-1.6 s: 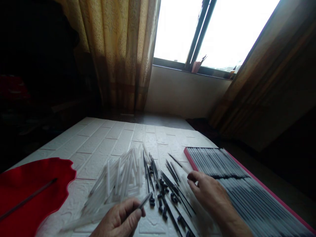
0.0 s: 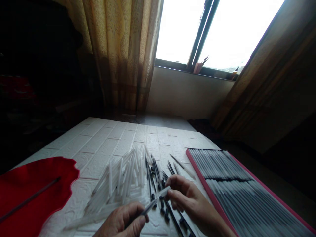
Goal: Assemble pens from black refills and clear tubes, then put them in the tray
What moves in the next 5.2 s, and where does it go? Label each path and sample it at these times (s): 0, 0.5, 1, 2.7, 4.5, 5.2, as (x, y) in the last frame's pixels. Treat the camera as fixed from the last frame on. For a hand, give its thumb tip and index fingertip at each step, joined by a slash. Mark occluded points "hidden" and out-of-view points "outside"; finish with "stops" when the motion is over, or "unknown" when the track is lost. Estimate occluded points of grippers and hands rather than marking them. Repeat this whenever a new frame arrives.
clear pen with black refill: (142, 213) (143, 214) (145, 215) (145, 211) (240, 203) (239, 205)
clear pen cap: (164, 192) (159, 199) (157, 204) hidden hidden hidden
left hand: (149, 217)/(147, 231) (150, 216)/(148, 230) (146, 219)/(149, 230) (141, 217)/(138, 234) unknown
right hand: (164, 191)/(166, 189) (158, 201)/(160, 197) (156, 206)/(157, 212) (151, 201)/(160, 218) (226, 190)/(219, 181) (228, 191)/(218, 184)

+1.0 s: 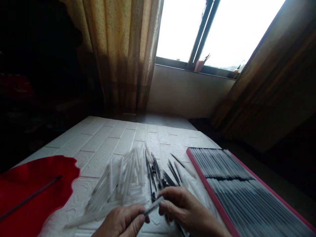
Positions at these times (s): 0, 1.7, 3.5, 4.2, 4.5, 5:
clear pen with black refill: (145, 213) (146, 210) (240, 202) (240, 204) hidden hidden
left hand: (146, 217)/(150, 228) (142, 215)/(138, 232) unknown
right hand: (157, 204)/(158, 210) (151, 200)/(161, 216) (226, 188)/(220, 180) (229, 190)/(219, 183) (221, 184)/(213, 177) (188, 180)/(187, 184)

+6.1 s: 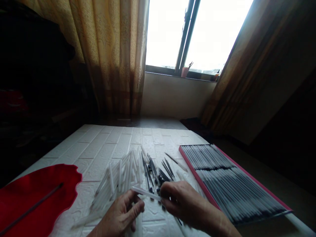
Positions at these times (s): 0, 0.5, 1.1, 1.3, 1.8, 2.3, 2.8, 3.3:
clear pen tube: (147, 194) (147, 203) (146, 194) (145, 192) (145, 194) (145, 197) (143, 199) (146, 200)
black pen refill: hidden hidden hidden hidden (181, 202) (184, 183) (149, 194) (144, 201)
left hand: (144, 203)/(146, 200) (145, 211)/(150, 208) (140, 203)/(146, 200) (138, 201)/(146, 192) (139, 203)/(145, 194) (137, 205)/(145, 195) (142, 207)/(147, 197) (141, 207)/(145, 200)
right hand: (166, 202)/(165, 207) (164, 196)/(161, 198) (173, 202)/(171, 203) (173, 200)/(171, 202) (174, 188)/(170, 181) (175, 185)/(168, 188) (161, 193)/(156, 188) (170, 208)/(164, 206)

